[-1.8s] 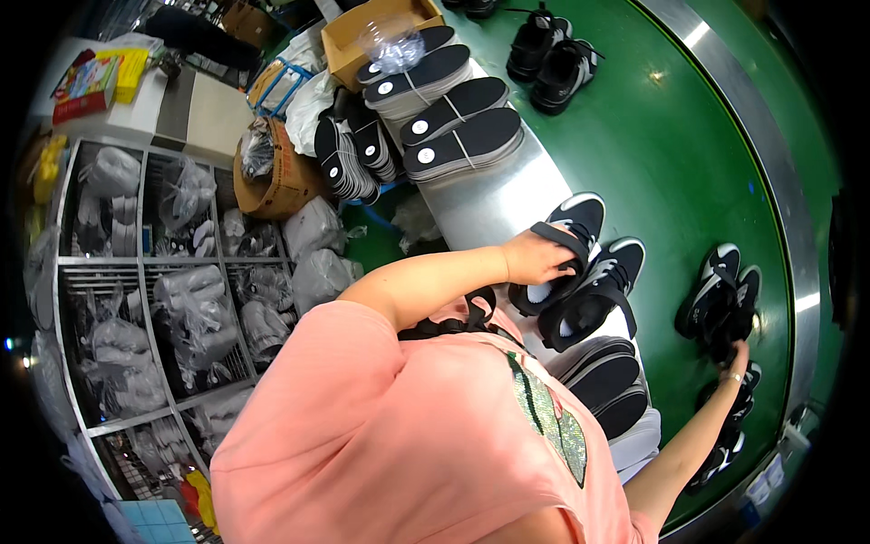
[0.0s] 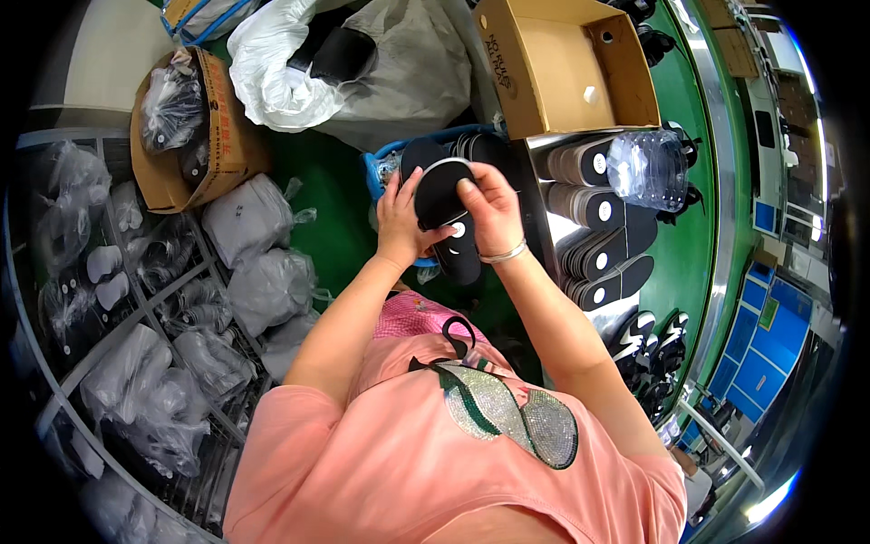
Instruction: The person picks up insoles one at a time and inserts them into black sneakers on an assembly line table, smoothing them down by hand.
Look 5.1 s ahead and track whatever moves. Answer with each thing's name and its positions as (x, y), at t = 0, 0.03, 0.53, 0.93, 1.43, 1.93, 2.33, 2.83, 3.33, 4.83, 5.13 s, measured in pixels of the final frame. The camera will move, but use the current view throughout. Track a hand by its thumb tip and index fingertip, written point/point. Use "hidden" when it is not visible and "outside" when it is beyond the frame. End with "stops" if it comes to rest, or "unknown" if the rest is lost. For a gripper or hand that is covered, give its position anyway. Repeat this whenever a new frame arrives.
black sneaker with strap: hidden hidden hidden hidden hidden hidden (638, 342) (638, 342) (638, 342) (617, 335) (616, 335)
black insole: (444, 201) (450, 198) (487, 204) (485, 199) (484, 194) (493, 159) (634, 195) (623, 348) (636, 390) (625, 373) (617, 355)
black insole: hidden hidden hidden hidden hidden (503, 187) (625, 273) (694, 401) (626, 436) stops
left hand: (451, 233)/(426, 178) (451, 233)/(429, 178) (443, 240)/(432, 193) (462, 199)/(452, 165) (463, 200)/(459, 158) (462, 212)/(477, 194) (475, 179)/(478, 166) (625, 361)/(634, 345) (635, 394)/(635, 388) (643, 347)/(636, 339) (646, 349)/(637, 344)
right hand: (462, 184)/(460, 168) (470, 181)/(468, 165) (493, 175)/(495, 167) (497, 177)/(500, 167) (493, 181)/(495, 168) (512, 181)/(520, 168) (627, 246)/(638, 232) (677, 401)/(683, 403) (627, 428)/(629, 429) (605, 392)/(612, 388) (604, 364)/(605, 360)

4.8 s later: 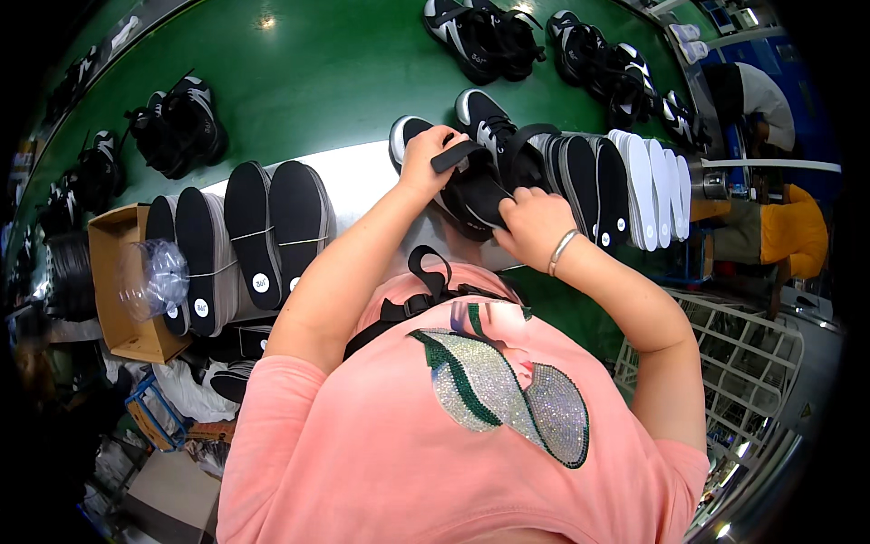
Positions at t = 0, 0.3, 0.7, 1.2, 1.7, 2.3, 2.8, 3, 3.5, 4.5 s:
black sneaker with strap: (442, 174) (441, 176) (440, 176) (443, 176) (441, 180) (425, 176) (417, 171) stops
black sneaker with strap: (503, 143) (503, 143) (503, 143) (503, 143) (503, 143) (503, 143) (503, 143) (503, 143) (501, 174) (496, 175)
black insole: (483, 199) (467, 186) hidden hidden hidden hidden (438, 201) hidden hidden hidden
black insole: (612, 190) (612, 190) (612, 190) (612, 190) (612, 190) (612, 190) (608, 177) (617, 195) (571, 228) hidden
left hand: (467, 136)/(457, 140) (467, 137)/(461, 145) (464, 138)/(461, 145) (463, 138)/(459, 140) (456, 136)/(454, 141) (455, 182)/(458, 179) (144, 206)/(113, 199) (506, 171)/(499, 115) (515, 156)/(503, 137) (511, 149)/(504, 142)
right hand: (506, 234)/(513, 213) (476, 208)/(474, 201) (482, 215)/(477, 209) (485, 231)/(483, 215) (475, 165)/(469, 175) (567, 179)/(564, 171) (604, 192)/(622, 190) (625, 188)/(615, 192) (564, 217)/(564, 230) (514, 209)/(513, 206)

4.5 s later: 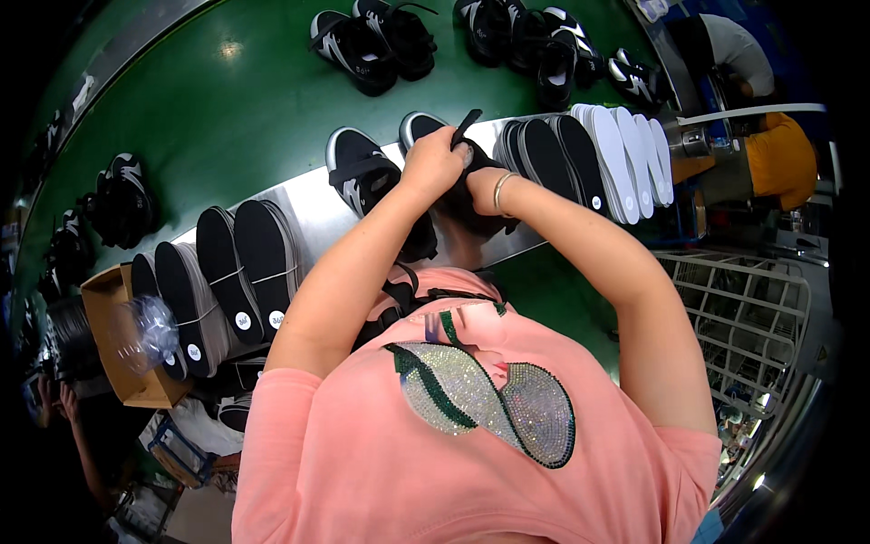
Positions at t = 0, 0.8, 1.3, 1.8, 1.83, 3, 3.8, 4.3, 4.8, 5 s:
black sneaker with strap: (374, 186) (374, 186) (374, 186) (374, 186) (374, 186) (271, 141) (188, 153) stops
black sneaker with strap: (455, 174) (454, 172) (454, 174) (407, 168) (407, 168) (329, 122) (222, 121) stops
black sneaker with strap: (353, 53) (353, 53) (353, 53) (353, 53) (353, 53) (353, 53) (371, 69) (430, 157) (393, 185) (389, 187)
black sneaker with strap: (398, 38) (398, 38) (398, 38) (398, 38) (398, 38) (398, 38) (412, 67) (473, 146) (438, 154) (438, 154)
black insole: hidden hidden hidden hidden hidden (553, 174) (553, 174) (553, 174) (550, 159) (543, 146)
left hand: (464, 146)/(458, 139) (464, 146)/(457, 141) (481, 154)/(470, 149) (497, 204)/(491, 187) (477, 203)/(473, 189) (287, 135)/(255, 87) (329, 135)/(318, 122) (398, 180)/(377, 146) (375, 142)/(370, 132) (371, 143)/(373, 136)
right hand: (480, 204)/(480, 201) (494, 229)/(489, 212) (481, 169)/(482, 179) (500, 196)/(493, 198) (497, 198)/(489, 196) (445, 183)/(443, 159) (381, 125)/(381, 113) (454, 222)/(455, 193) (546, 180)/(562, 168) (554, 173)/(560, 168)

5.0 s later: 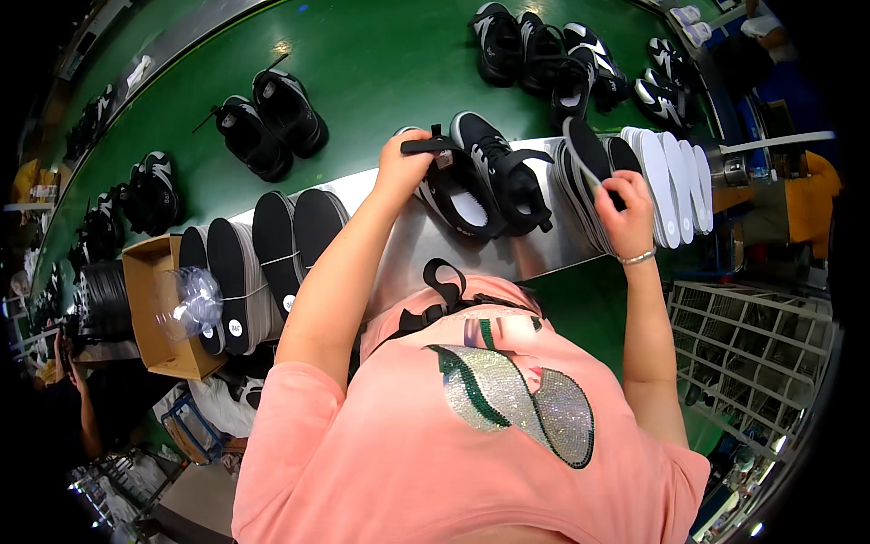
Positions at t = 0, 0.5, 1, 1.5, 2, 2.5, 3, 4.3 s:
black sneaker with strap: (451, 188) (436, 177) (444, 187) (448, 188) (443, 188) (444, 189) (429, 204) (421, 187)
black insole: (593, 163) (452, 180) (459, 193) hidden hidden hidden (432, 221) (418, 221)
left hand: (431, 149)/(433, 142) (439, 146)/(431, 143) (440, 147)/(433, 147) (440, 147)/(431, 148) (437, 148)/(430, 150) (448, 155)/(440, 153) (426, 160)/(416, 141) (515, 209)/(527, 143)
right hand: (602, 190)/(607, 185) (464, 213)/(464, 204) (479, 221)/(476, 215) (477, 217)/(473, 213) (484, 226)/(483, 224) (455, 173)/(451, 183) (490, 186)/(487, 197) (612, 187)/(620, 178)

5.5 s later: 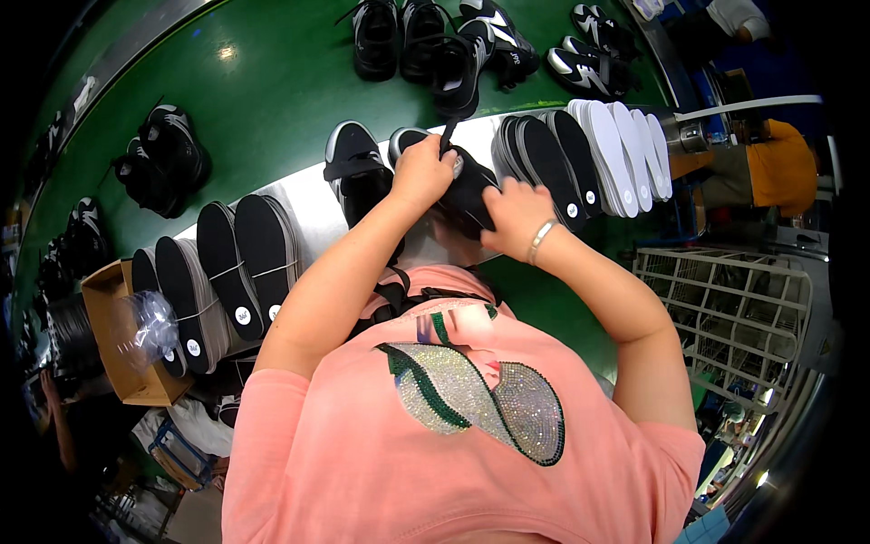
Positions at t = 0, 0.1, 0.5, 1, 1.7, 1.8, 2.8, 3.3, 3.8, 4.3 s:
black sneaker with strap: (362, 180) (362, 180) (362, 180) (362, 180) (362, 180) (362, 180) (362, 180) (362, 180) (346, 182) (238, 126)
black sneaker with strap: (446, 182) (446, 183) (443, 183) (442, 183) (423, 170) (423, 171) (418, 161) (452, 188) (414, 191) (298, 106)
black insole: (473, 199) (477, 202) (463, 200) hidden hidden hidden hidden (466, 208) (417, 217) hidden
left hand: (454, 155)/(443, 152) (455, 155)/(444, 153) (455, 158)/(444, 159) (453, 156)/(443, 154) (439, 169)/(428, 159) (438, 171)/(426, 159) (467, 154)/(448, 134) (140, 232)/(136, 221) (400, 225)/(357, 163) (255, 125)/(217, 87)
right hand: (488, 221)/(498, 207) (502, 230)/(511, 214) (473, 203)/(474, 205) (477, 207)/(473, 202) (490, 188)/(482, 177) (493, 182)/(485, 171) (500, 182)/(494, 191) (509, 191)/(508, 178) (447, 228)/(438, 209) (465, 112)/(470, 86)

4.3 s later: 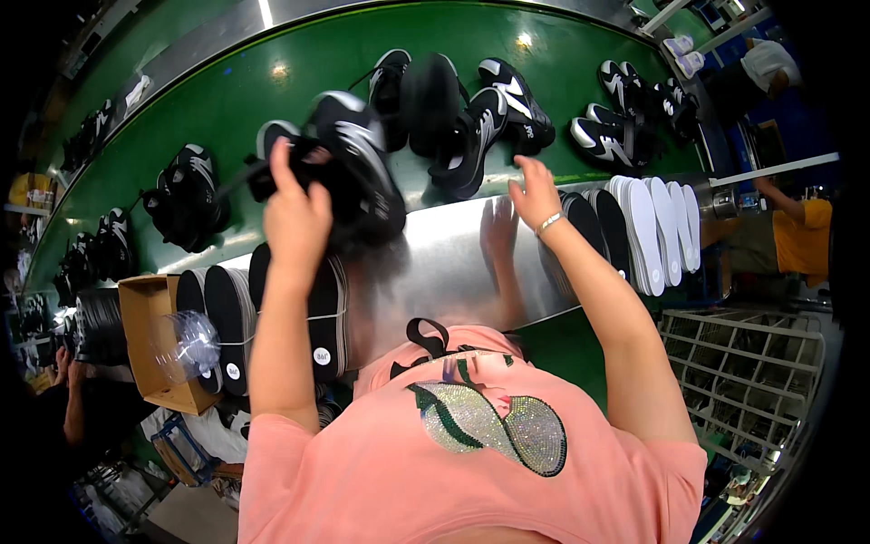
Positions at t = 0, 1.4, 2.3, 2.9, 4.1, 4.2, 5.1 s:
black sneaker with strap: (296, 177) (229, 188) stops
black sneaker with strap: (356, 166) (265, 166) stops
black sneaker with strap: (390, 98) (377, 88) (412, 249) (414, 245) (414, 252) (408, 252) (402, 256)
black sneaker with strap: (434, 105) (427, 97) (469, 237) (469, 237) (472, 225) (468, 227) (455, 234)
black sneaker with strap: (469, 144) (469, 144) (469, 144) (469, 144) (469, 144) (469, 144) (424, 33)
black sneaker with strap: (517, 105) (517, 105) (517, 105) (517, 105) (517, 105) (517, 105) (459, 18)
black insole: (582, 228) (582, 228) (578, 237) (435, 262) hidden hidden hidden
left hand: (316, 184)/(280, 141) (423, 144)/(397, 122) (423, 267)/(409, 251) (429, 222)/(422, 220) (509, 293)/(508, 258) (504, 293)/(496, 267) (475, 323)/(464, 292)
right hand: (512, 183)/(518, 157) (561, 184)/(562, 171) (577, 253)/(587, 243) (445, 276)/(445, 268) (595, 253)/(605, 240) (574, 223)/(578, 209) (455, 63)/(470, 55)

